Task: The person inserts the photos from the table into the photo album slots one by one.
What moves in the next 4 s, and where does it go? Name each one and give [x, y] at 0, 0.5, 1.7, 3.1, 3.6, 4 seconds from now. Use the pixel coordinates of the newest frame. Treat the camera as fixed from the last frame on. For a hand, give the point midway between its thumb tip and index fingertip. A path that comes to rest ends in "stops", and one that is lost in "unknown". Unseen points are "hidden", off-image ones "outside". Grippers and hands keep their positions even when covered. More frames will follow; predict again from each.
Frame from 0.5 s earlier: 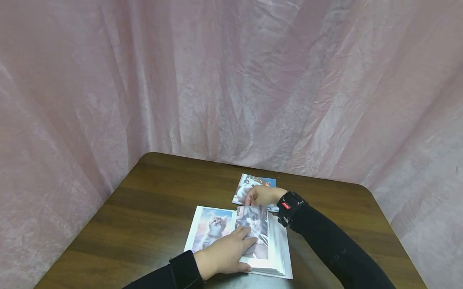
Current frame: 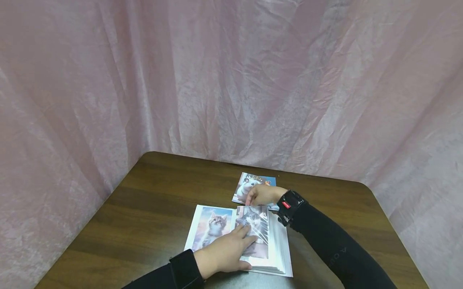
pink photo of gray-and-white cat: [252, 231] [252, 232] [252, 236] [236, 217] hidden hidden
right hand: [248, 206] [245, 206] [248, 207] [264, 187] [265, 180] [261, 176]

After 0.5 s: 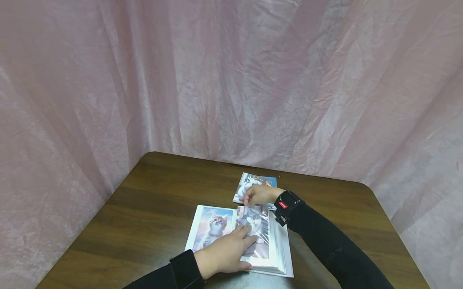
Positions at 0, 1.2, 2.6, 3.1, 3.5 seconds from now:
pink photo of gray-and-white cat: [252, 232] [252, 236] [237, 217] hidden hidden
left hand: [253, 252] [253, 252] [231, 230] [205, 234] [203, 245]
right hand: [246, 206] [249, 207] [264, 187] [266, 180] [262, 176]

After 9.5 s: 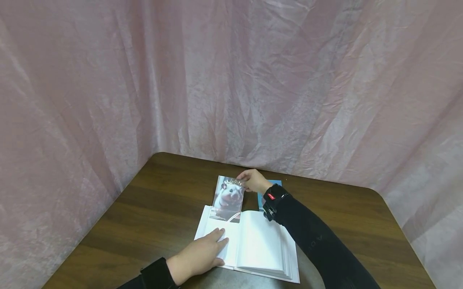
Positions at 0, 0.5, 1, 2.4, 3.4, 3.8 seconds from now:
photo of white cat with flowers: [228, 199] [226, 209] [223, 219] [221, 227] [220, 235] [220, 235]
right hand: [237, 183] [235, 192] [233, 201] [224, 203] [222, 210] [222, 212]

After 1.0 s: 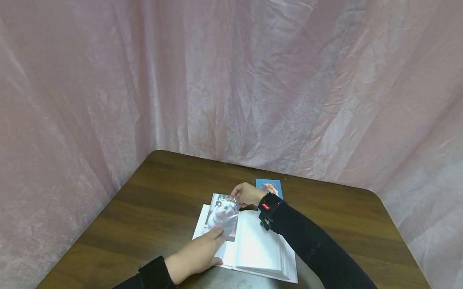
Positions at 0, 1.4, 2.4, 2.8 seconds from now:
photo of white cat with flowers: [222, 218] [220, 226] [219, 234] [219, 234]
right hand: [232, 200] [224, 201] [221, 209] [221, 210]

